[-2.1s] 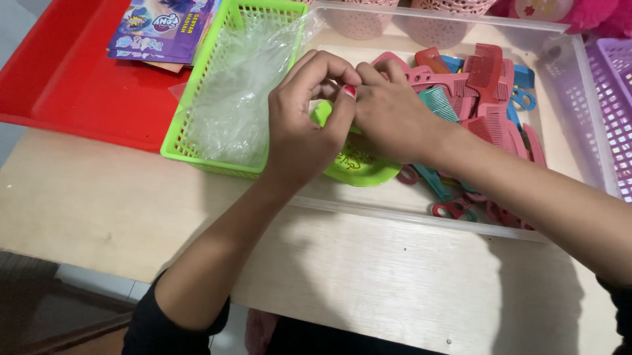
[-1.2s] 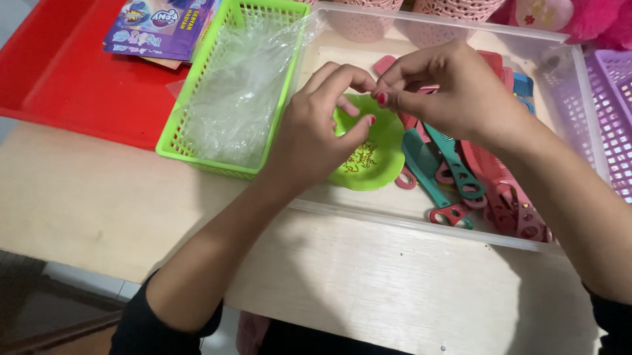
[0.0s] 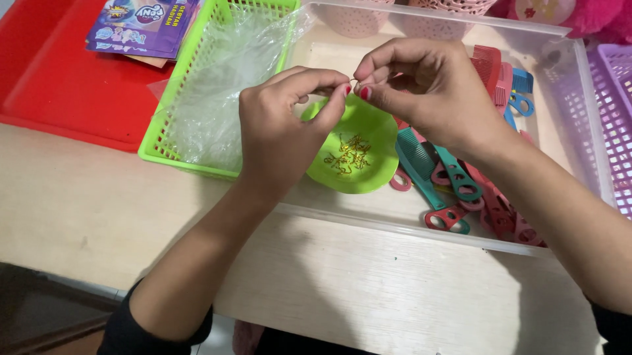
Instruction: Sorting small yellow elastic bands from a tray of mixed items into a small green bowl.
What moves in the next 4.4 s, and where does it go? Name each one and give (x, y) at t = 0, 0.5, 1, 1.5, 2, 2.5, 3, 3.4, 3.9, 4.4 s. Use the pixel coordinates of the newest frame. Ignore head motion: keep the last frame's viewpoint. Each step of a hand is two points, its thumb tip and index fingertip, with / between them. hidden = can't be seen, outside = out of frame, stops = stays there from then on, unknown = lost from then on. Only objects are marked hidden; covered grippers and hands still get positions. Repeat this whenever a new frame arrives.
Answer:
small gold safety pin: (353, 82) (356, 91) (349, 84) (349, 87) (355, 95) (353, 92) (353, 95) stops
left hand: (340, 87)/(347, 86) (343, 92)/(345, 97) (331, 87)/(335, 90) (331, 89)/(335, 92) (337, 96)/(338, 102) (340, 98)/(345, 98) (338, 101)/(348, 99) (345, 99)/(346, 105) (339, 98)/(338, 103) (348, 98)/(349, 104)
right hand: (360, 87)/(356, 80) (370, 99)/(366, 98) (356, 107)/(360, 72) (352, 89)/(361, 94) (355, 93)/(358, 93) (362, 85)/(364, 92) (363, 90)/(365, 96) (357, 94)/(360, 101) (360, 93)/(369, 102) (362, 91)/(377, 101)

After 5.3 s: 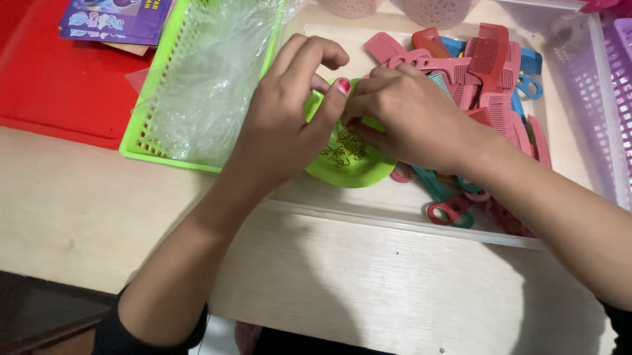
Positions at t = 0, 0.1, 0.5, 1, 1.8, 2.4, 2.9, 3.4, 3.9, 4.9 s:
small gold safety pin: hidden hidden hidden hidden hidden (401, 114) (428, 116) (414, 155) hidden hidden
left hand: (341, 84)/(347, 67) (342, 78)/(347, 71) (341, 79)/(350, 74) (341, 80)/(359, 71) (324, 78)/(332, 71) (387, 116)/(410, 91) (422, 111)/(432, 97) (420, 143)/(425, 136) (421, 157)/(424, 155) (376, 142)/(383, 143)
right hand: (354, 129)/(353, 123) (355, 131)/(347, 119) (338, 160)/(326, 151) (338, 147)/(331, 138) (356, 88)/(352, 100) (408, 111)/(401, 102) (437, 109)/(432, 107) (421, 149)/(408, 147) (415, 166)/(408, 174) (441, 117)/(435, 121)

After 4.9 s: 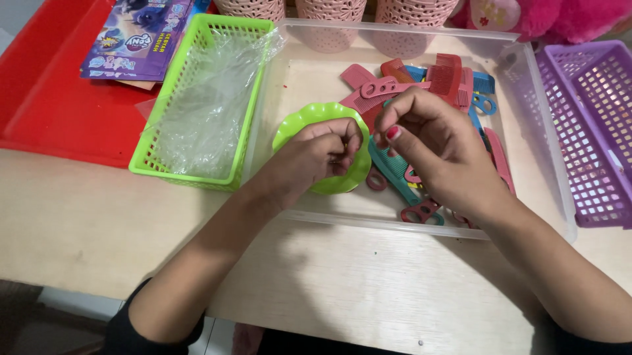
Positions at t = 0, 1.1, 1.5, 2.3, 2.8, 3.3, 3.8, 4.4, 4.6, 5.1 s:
left hand: (343, 153)/(349, 153) (372, 147)/(374, 138) (369, 138)/(379, 116) (371, 139)/(382, 127) (368, 140)/(363, 138) (361, 134)/(362, 133) (360, 136)/(361, 140) (358, 137)/(352, 141) (357, 134)/(357, 136) (354, 135)/(356, 134)
right hand: (385, 127)/(382, 131) (379, 130)/(372, 130) (384, 132)/(398, 116) (384, 134)/(384, 135) (384, 136)/(387, 138) (386, 127)/(379, 133) (382, 130)/(390, 141) (379, 134)/(377, 139) (377, 133)/(373, 135) (379, 130)/(377, 132)

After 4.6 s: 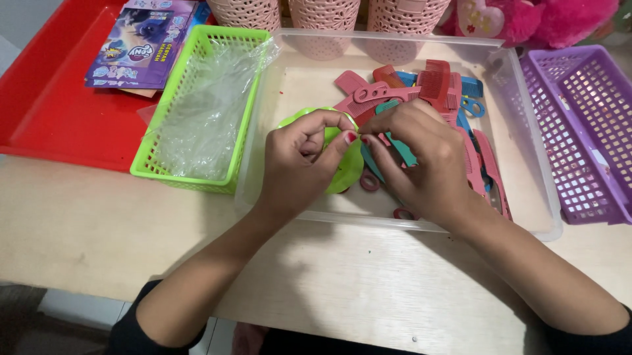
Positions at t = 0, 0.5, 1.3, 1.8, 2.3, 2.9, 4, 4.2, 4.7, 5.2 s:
left hand: (350, 135)/(350, 137) (347, 136)/(349, 135) (350, 139)/(352, 138) (350, 141)/(353, 137) (341, 136)/(337, 137) (310, 138)/(304, 143) (304, 103)/(322, 87) (299, 103)/(323, 84) (359, 148)/(373, 125) (355, 147)/(360, 143)
right hand: (367, 133)/(365, 135) (370, 130)/(368, 132) (367, 135)/(367, 137) (366, 133)/(370, 136) (360, 135)/(367, 125) (374, 142)/(361, 137) (355, 154)/(339, 145) (353, 154)/(342, 152) (365, 139)/(366, 144) (360, 145)/(358, 153)

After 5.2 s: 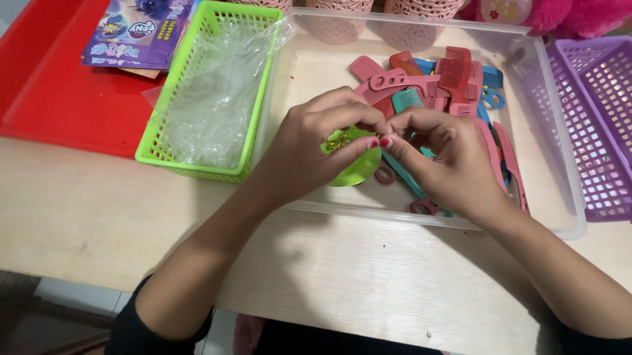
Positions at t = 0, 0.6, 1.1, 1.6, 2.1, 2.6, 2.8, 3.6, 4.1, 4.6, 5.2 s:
small gold safety pin: (379, 136) (385, 141) (384, 135) (388, 142) (392, 146) (383, 133) (371, 145) hidden hidden hidden hidden
small gold safety pin: hidden hidden hidden hidden hidden hidden hidden hidden hidden (340, 136) (342, 120)
left hand: (379, 137)/(385, 134) (373, 135)/(376, 140) (372, 131)/(375, 135) (379, 136)/(379, 140) (378, 141)/(380, 148) (364, 143)/(374, 132) (331, 122)/(347, 101) (323, 101)/(332, 83) (327, 104)/(340, 91) (321, 105)/(331, 91) (335, 122)/(333, 110)
right hand: (382, 135)/(379, 145) (388, 136)/(384, 143) (392, 128)/(390, 131) (394, 139)/(404, 149) (398, 143)/(409, 157) (392, 132)/(400, 140) (382, 142)/(382, 146) (350, 146)/(340, 148) (343, 148)/(343, 147) (348, 128)/(337, 133) (340, 113)/(332, 111)

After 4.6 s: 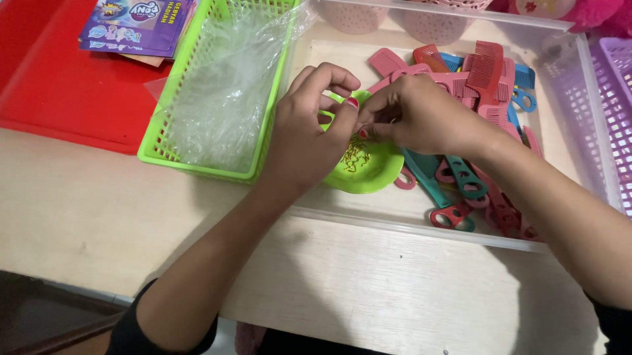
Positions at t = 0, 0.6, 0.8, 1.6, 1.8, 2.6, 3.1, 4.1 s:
small gold safety pin: (359, 138) (364, 122) (364, 109) (397, 125) (398, 127) (401, 132) (401, 124) (403, 126)
left hand: (345, 107)/(357, 92) (359, 125)/(359, 113) (365, 121)/(359, 105) (387, 126)/(365, 142) (387, 125)/(352, 147) (388, 130)/(357, 150) (396, 139)/(400, 125) (387, 127)/(388, 134)
right hand: (369, 130)/(356, 135) (362, 114)/(353, 112) (360, 100)/(352, 103) (411, 131)/(406, 124) (408, 127)/(410, 121) (416, 135)/(406, 138) (419, 129)/(411, 122) (416, 116)/(419, 123)

